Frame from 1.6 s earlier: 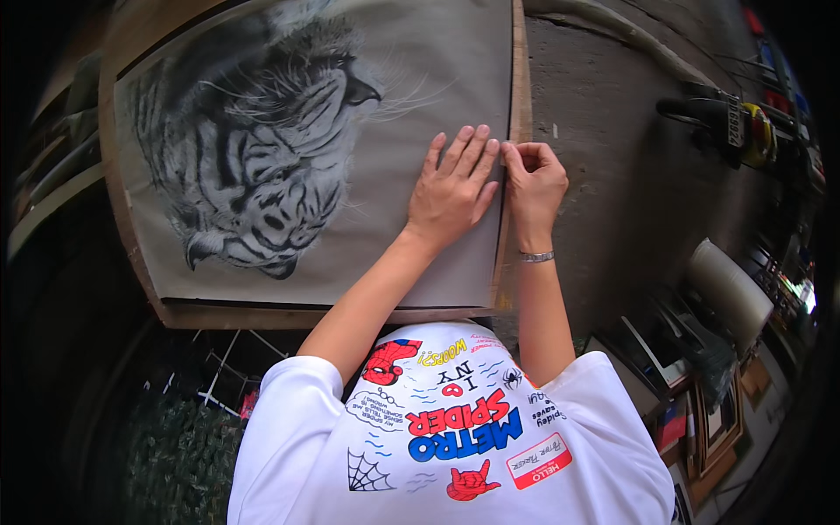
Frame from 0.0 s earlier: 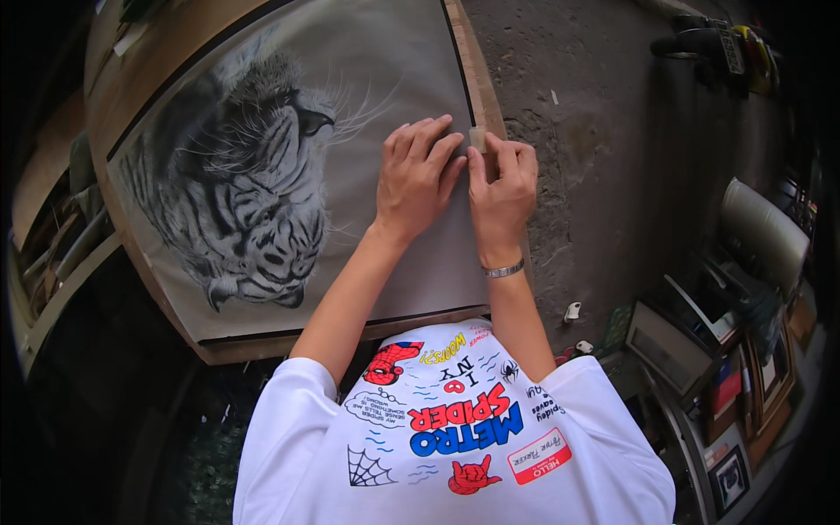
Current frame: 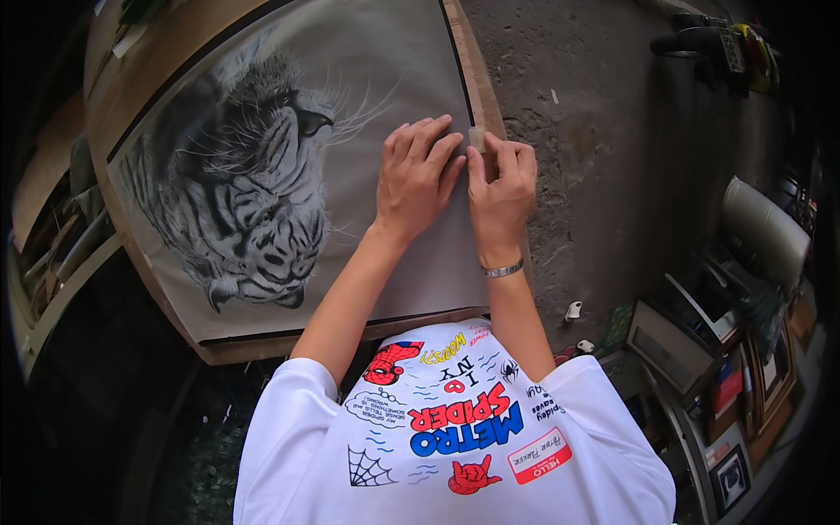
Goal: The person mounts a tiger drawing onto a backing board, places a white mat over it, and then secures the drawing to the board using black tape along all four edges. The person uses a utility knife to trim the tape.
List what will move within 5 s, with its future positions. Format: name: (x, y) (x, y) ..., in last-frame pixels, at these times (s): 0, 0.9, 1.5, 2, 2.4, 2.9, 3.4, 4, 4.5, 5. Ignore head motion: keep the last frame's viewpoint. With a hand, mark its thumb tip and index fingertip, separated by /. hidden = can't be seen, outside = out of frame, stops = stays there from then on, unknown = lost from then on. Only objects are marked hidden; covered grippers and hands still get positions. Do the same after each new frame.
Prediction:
left hand: (458, 157)/(458, 133) (458, 155)/(457, 132) (458, 155)/(460, 131) (460, 159)/(465, 133) (460, 160)/(466, 134) (461, 159)/(467, 133) (463, 161)/(469, 133) (466, 158)/(470, 135) (471, 175)/(464, 137) (427, 270)/(412, 239)
right hand: (473, 149)/(487, 137) (475, 137)/(484, 135) (479, 132)/(488, 139) (478, 131)/(487, 139) (478, 130)/(487, 138) (477, 129)/(498, 133) (480, 124)/(501, 122) (484, 132)/(503, 129) (477, 150)/(482, 129) (481, 154)/(483, 127)

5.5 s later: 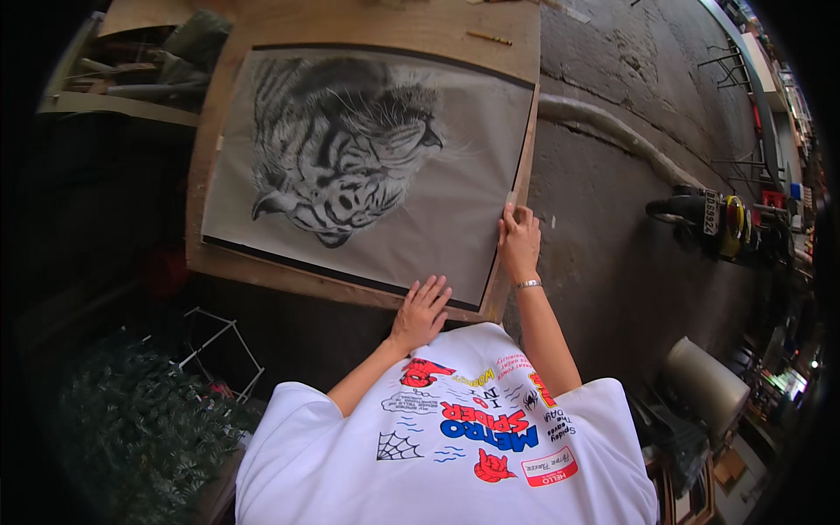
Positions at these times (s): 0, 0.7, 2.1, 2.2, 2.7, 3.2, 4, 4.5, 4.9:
white window mat: hidden (585, 470) (585, 470) (585, 470) (585, 470) (585, 470) (586, 471) (579, 483) (573, 520)
plain white board sheet: hidden (594, 460) (594, 460) (594, 460) (594, 460) (586, 462) (571, 465) stops
left hand: (444, 315)/(449, 289) (585, 344)/(594, 339) (612, 445)/(613, 441) (606, 459)/(607, 457) (610, 476)/(614, 478) (604, 477)/(608, 479) (585, 487)/(585, 487) stops
right hand: (501, 222)/(506, 207) (595, 388)/(591, 386) (570, 482)/(562, 482) (577, 489)/(571, 490) (597, 485)/(594, 488) (585, 491)/(586, 490) (586, 496)/(589, 487) (585, 498)/(583, 496) outside

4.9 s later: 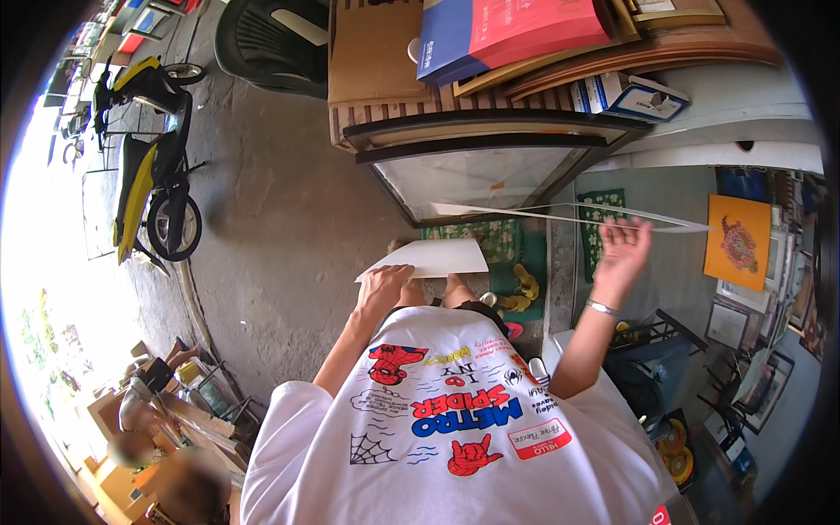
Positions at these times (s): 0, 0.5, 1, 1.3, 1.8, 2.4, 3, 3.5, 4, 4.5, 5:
white window mat: (584, 217) (658, 253) (606, 282) (452, 291) (308, 347) (214, 367) (153, 447) (183, 465) (212, 483) (242, 447) (245, 447)
plain white board sheet: (430, 257) (448, 214) (454, 194) stops
left hand: (401, 279)/(412, 270) (421, 214)/(427, 207) (405, 212)/(400, 209) (348, 305)/(365, 300) (237, 386)/(258, 378) (168, 386)/(175, 382) (163, 488)/(166, 484) (205, 516)/(207, 511) (238, 509)/(240, 506) (267, 470)/(269, 469) (269, 468)/(272, 468)
right hand: (648, 227)/(635, 220) (737, 293)/(727, 282) (676, 310)/(664, 288) (506, 360)/(495, 334) (287, 394)/(284, 380) (274, 332)/(287, 346) (175, 356)/(176, 340) (147, 401)/(150, 400) (167, 439)/(168, 436) (196, 423)/(196, 420) (196, 425)/(195, 422)

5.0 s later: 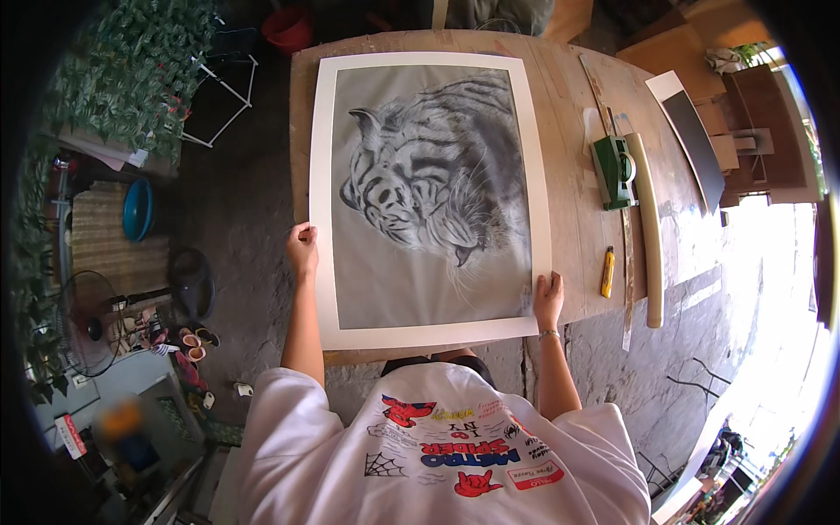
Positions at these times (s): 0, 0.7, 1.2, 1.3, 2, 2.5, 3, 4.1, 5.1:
left hand: (313, 226)/(309, 224) (341, 344)/(314, 322) (340, 347)/(320, 328) (340, 346)/(320, 329) (335, 347)/(317, 334) (330, 350)/(315, 337) (326, 350)/(311, 337) (322, 352)/(310, 340) (330, 345)/(317, 336)
right hand: (542, 275)/(550, 273) (529, 333)/(547, 307) (536, 329)/(547, 317) (536, 328)/(547, 318) (534, 328)/(546, 322) (532, 330)/(544, 325) (532, 331)/(545, 324) (534, 331)/(546, 326) (536, 325)/(548, 320)

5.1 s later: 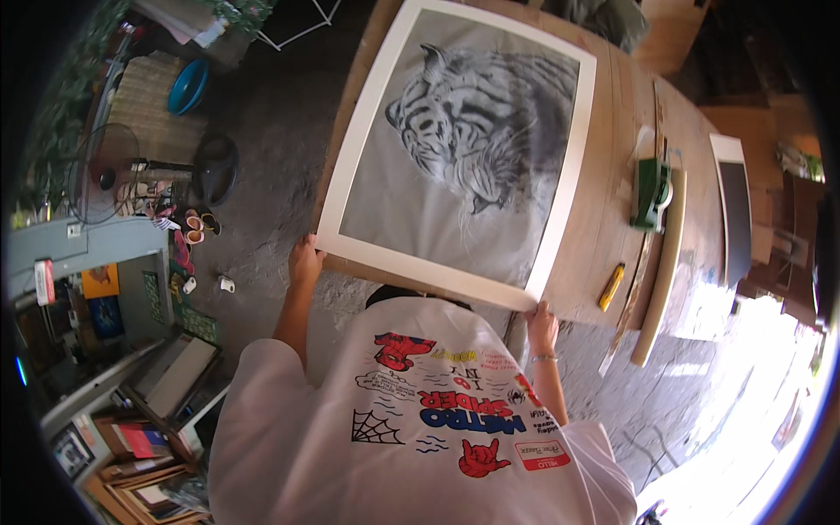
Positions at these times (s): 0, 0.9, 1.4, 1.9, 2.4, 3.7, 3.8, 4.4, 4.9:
tiger drawing on backing board: (462, 148) (462, 148) (462, 148) (462, 148) (451, 156) (425, 169) (425, 168) (410, 164) (422, 168)
white window mat: (462, 148) (458, 148) (460, 143) (459, 153) (451, 157) (425, 171) (425, 169) (410, 165) (423, 167)
left hand: (323, 253)/(314, 240) (311, 258)/(290, 246) (318, 216)/(318, 214) (305, 213)/(300, 210) (303, 203)/(306, 207) (353, 293)/(358, 291) (345, 288)/(348, 287) (276, 252)/(274, 246) (260, 237)/(261, 232)
right hand: (526, 312)/(539, 311) (538, 315)/(549, 314) (546, 280)/(543, 285) (516, 282)/(526, 290) (525, 279)/(522, 279) (418, 329)/(419, 327) (435, 319)/(433, 317) (571, 205)/(580, 203) (565, 200)/(562, 214)

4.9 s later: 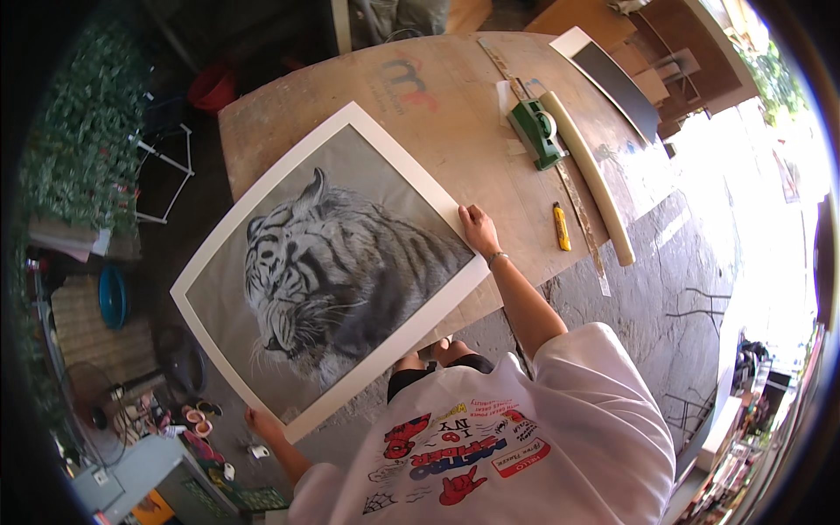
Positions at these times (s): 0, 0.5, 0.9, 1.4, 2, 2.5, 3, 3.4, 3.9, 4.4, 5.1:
tiger drawing on backing board: (328, 269) (370, 268) (381, 261) (381, 261) (381, 261) (381, 261) (381, 261) (367, 277) (361, 274) (321, 274) (336, 298)
white window mat: (328, 269) (371, 268) (369, 253) (514, 182) (625, 120) (595, 126) stops
left hand: (250, 407)/(248, 403) (251, 370)/(249, 370) (228, 377)/(226, 376) (266, 325)/(263, 320) (586, 0)/outside (447, 281)/(435, 276) (454, 295)/(432, 279) (354, 322)/(330, 318) (375, 382)/(376, 381) (306, 389)/(303, 371) (279, 397)/(284, 384)
right hand: (460, 207)/(467, 219) (520, 257)/(526, 263) (525, 237)/(529, 236) (672, 194)/(670, 191) (691, 236)/(690, 233) (642, 210)/(641, 210) (487, 293)/(476, 272) (514, 266)/(516, 249) (519, 262)/(523, 267) (567, 147)/(562, 149) (567, 166)/(568, 165)

